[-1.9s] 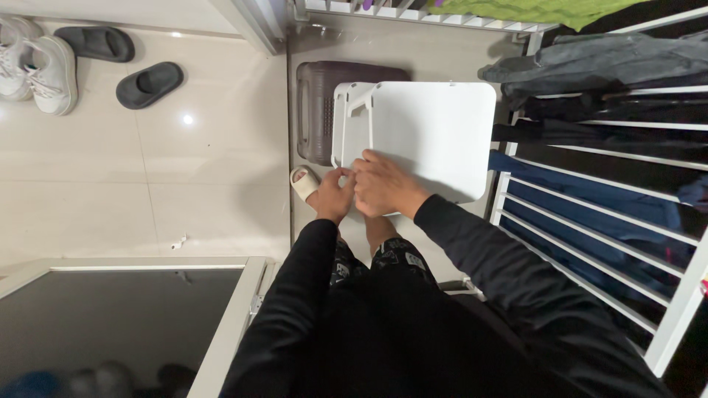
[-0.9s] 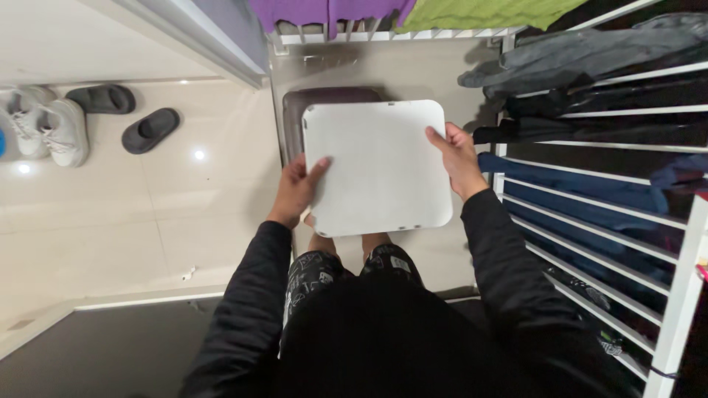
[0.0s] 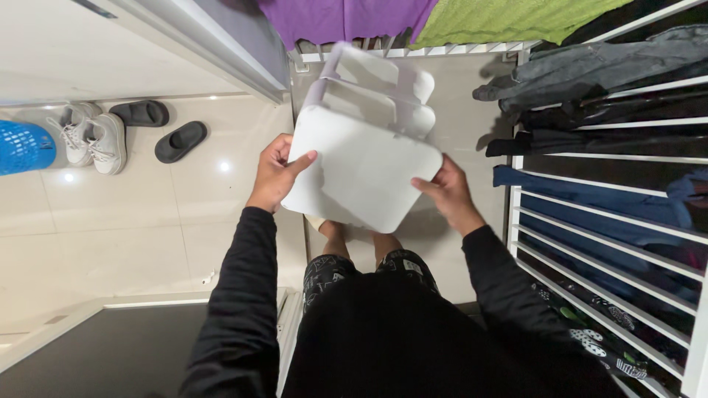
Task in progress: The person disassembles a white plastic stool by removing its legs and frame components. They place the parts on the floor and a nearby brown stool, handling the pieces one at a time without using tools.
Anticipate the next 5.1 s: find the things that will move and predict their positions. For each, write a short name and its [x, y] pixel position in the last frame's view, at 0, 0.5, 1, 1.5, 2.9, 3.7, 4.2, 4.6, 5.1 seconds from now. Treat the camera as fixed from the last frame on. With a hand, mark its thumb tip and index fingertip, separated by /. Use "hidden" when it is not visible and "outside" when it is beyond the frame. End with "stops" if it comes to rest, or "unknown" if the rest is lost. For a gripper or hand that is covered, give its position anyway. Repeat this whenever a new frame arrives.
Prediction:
white plastic tiered stool frame: [371, 108] [368, 127] [371, 145] [359, 140] [374, 123] [346, 149] [349, 157] [351, 150] [334, 154]
white square plastic panel: [360, 168] [333, 195] [314, 199] [314, 206] [299, 206] [257, 249] [260, 255] [267, 248] [256, 249]
flat white plastic leg: hidden [367, 184] [364, 209] [357, 206] hidden [223, 227] [210, 247] [214, 237] [195, 244]
curved white plastic corner leg: [315, 94] [300, 142] [317, 168] [300, 168] [278, 166] [167, 224] [166, 245] [173, 250] [160, 280]
flat white plastic leg: hidden [392, 137] hidden hidden hidden [289, 199] [307, 193] [317, 192] [296, 192]
left hand: [311, 153]/[307, 148] [309, 165]/[294, 162] [319, 192]/[304, 173] [301, 196]/[287, 182] [364, 195]/[345, 204] [233, 221]/[237, 226] [213, 245]/[227, 258] [211, 229]/[227, 249] [190, 239]/[213, 246]
right hand: [413, 180]/[417, 154] [374, 226]/[374, 210] [327, 154]/[331, 133] [353, 165]/[362, 164] [399, 129]/[397, 144] [401, 153]/[383, 155] [403, 167]/[385, 168] [405, 163]/[401, 169] [357, 191]/[372, 181]

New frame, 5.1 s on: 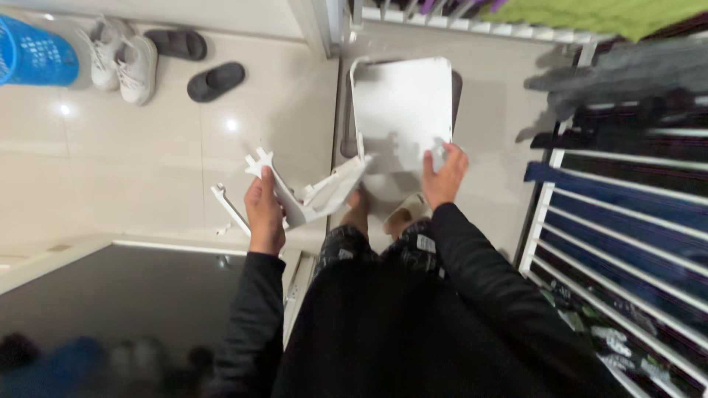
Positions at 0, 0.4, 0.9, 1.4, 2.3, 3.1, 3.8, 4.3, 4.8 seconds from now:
white square plastic panel: [330, 193] [305, 245] [440, 275] [499, 253] [512, 261] [492, 254] [470, 262] [486, 268] [473, 255]
flat white plastic leg: [269, 177] [332, 220] [479, 298] [487, 299] [473, 310] [478, 313] [531, 343] [510, 313] [504, 293]
curved white plastic corner leg: [230, 209] [240, 215] [482, 222] [575, 247] [578, 298] [572, 268] [534, 248] [544, 265] [524, 246]
left hand: [266, 170]/[285, 183] [336, 206]/[331, 206] [474, 301]/[470, 287] [447, 286]/[455, 276] [440, 279]/[458, 276] [445, 267]/[490, 259] [431, 265]/[464, 251] [451, 278]/[468, 263] [443, 262]/[456, 249]
right hand: [427, 154]/[444, 147] [359, 236]/[362, 232] [439, 300]/[435, 286] [465, 309]/[463, 288] [476, 304]/[472, 283] [465, 293]/[466, 291] [526, 316]/[517, 313] [510, 300]/[502, 295] [505, 294]/[501, 292]

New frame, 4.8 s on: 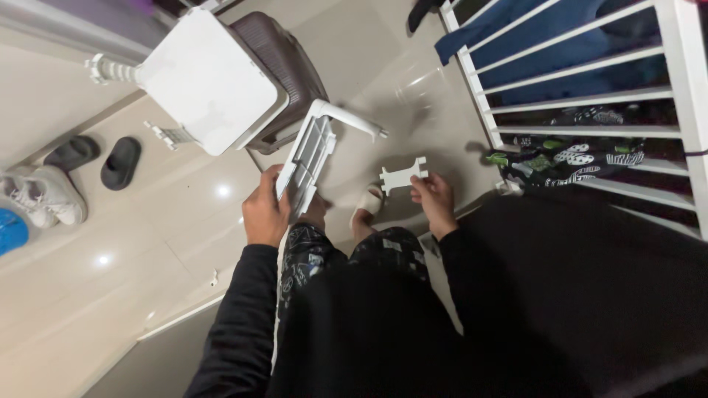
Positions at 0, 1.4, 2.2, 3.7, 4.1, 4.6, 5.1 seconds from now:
white square plastic panel: [308, 160] [332, 153] [349, 127] [374, 90] [342, 94] [314, 122] [221, 138]
flat white plastic leg: [404, 177] [368, 103] stops
curved white plastic corner leg: [351, 118] [351, 112] [370, 132] [371, 159] [381, 160] [364, 170] [408, 117]
left hand: [284, 185]/[279, 165] [323, 174]/[323, 161] [337, 174]/[320, 155] [357, 134]/[349, 94] [373, 193]/[365, 142] [354, 208]/[350, 165] [309, 174]/[276, 168]
right hand: [414, 178]/[414, 178] [381, 140]/[384, 141] [354, 133]/[351, 137] [346, 136]/[356, 152] [377, 182]/[390, 174] [365, 197]/[393, 185] [405, 134]/[415, 140]

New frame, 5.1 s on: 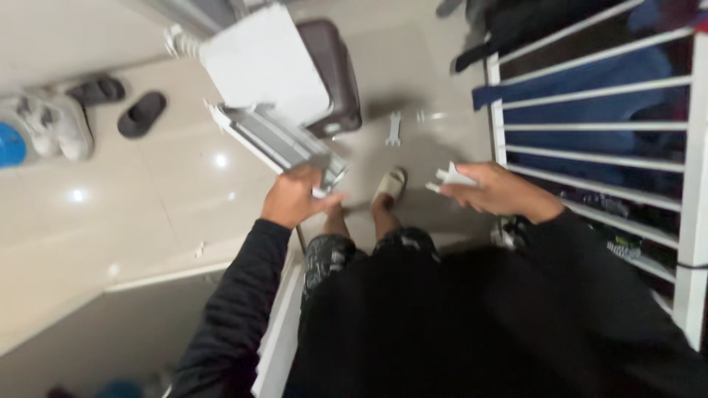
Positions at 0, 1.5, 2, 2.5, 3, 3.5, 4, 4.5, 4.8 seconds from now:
white square plastic panel: [277, 144] [340, 176] [352, 163] [363, 168] [370, 163] [384, 169] [386, 155] [332, 168] [351, 168]
curved white plastic corner leg: [456, 179] [425, 194] [404, 159] [410, 140] [412, 131] stops
left hand: [346, 198]/[316, 184] [334, 191]/[323, 190] [338, 190]/[335, 195] [344, 191]/[341, 196] [343, 198]/[338, 190] [354, 214]/[348, 207] [309, 175]/[339, 169] [304, 212]/[310, 188] [280, 202]/[302, 189]
right hand: [444, 188]/[449, 194] [426, 191]/[432, 189] [412, 170]/[416, 172] [413, 152]/[421, 154] [398, 174]/[400, 185] [417, 167]/[412, 171] [410, 191]/[405, 181] [385, 221]/[383, 199] [423, 182]/[423, 167]

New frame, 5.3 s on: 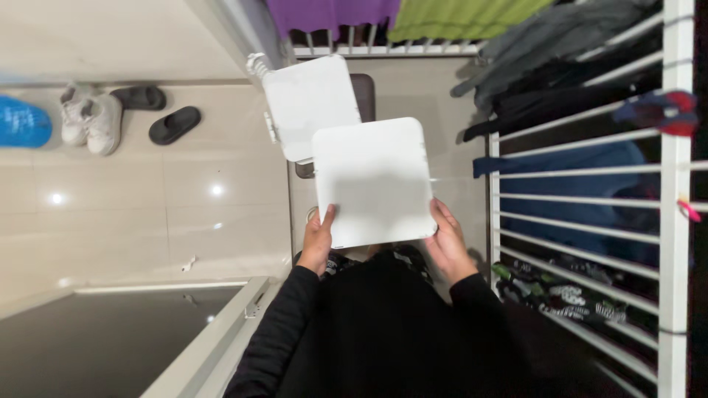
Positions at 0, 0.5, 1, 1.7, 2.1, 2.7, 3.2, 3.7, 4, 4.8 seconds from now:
white plastic tiered stool frame: [312, 105] [312, 105] [312, 105] [312, 105] [312, 105] [312, 105] [312, 105] [312, 105] [316, 108] [325, 92]
white square plastic panel: [373, 182] [415, 206] [416, 177] [410, 132] stops
flat white plastic leg: [271, 126] [271, 126] [271, 126] [271, 126] [271, 126] [271, 126] [271, 126] [271, 126] [278, 134] [308, 128]
left hand: [331, 207]/[340, 205] [377, 222]/[369, 224] [368, 216]/[364, 217] [350, 226]/[346, 233] [335, 227]/[332, 233] [303, 249]/[306, 254] [291, 251]/[291, 255] [291, 248]/[289, 245] [308, 241]/[307, 241] [321, 141]/[291, 123]
right hand: [431, 205]/[423, 196] [421, 244]/[412, 244] [416, 204]/[412, 208] [406, 179]/[404, 181] [400, 204]/[399, 211] [389, 208]/[387, 209] [358, 196]/[355, 196] [349, 153]/[349, 149] [358, 134]/[368, 126] [370, 92]/[375, 80]

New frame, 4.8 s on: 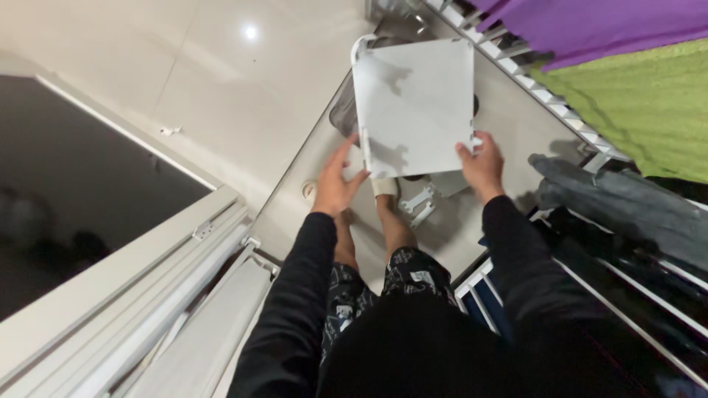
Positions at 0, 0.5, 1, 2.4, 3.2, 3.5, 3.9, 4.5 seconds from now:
white plastic tiered stool frame: [414, 108] [407, 121] [408, 116] [393, 141] stops
flat white plastic leg: [365, 149] [359, 174] [376, 149] [360, 295] [432, 237] [416, 222] [409, 202] [409, 202]
left hand: [367, 173]/[351, 133] [370, 184]/[364, 146] [380, 194]/[366, 138] [348, 271]/[348, 274] [396, 277]/[390, 271] [390, 262]/[384, 257] [389, 253]/[386, 251] [393, 282]/[395, 280]
right hand: [458, 144]/[473, 134] [362, 183]/[374, 181] [370, 154]/[386, 161] [376, 313]/[373, 305] [428, 251]/[429, 250] [415, 233]/[416, 234] [407, 222]/[408, 223] [442, 264]/[445, 255]

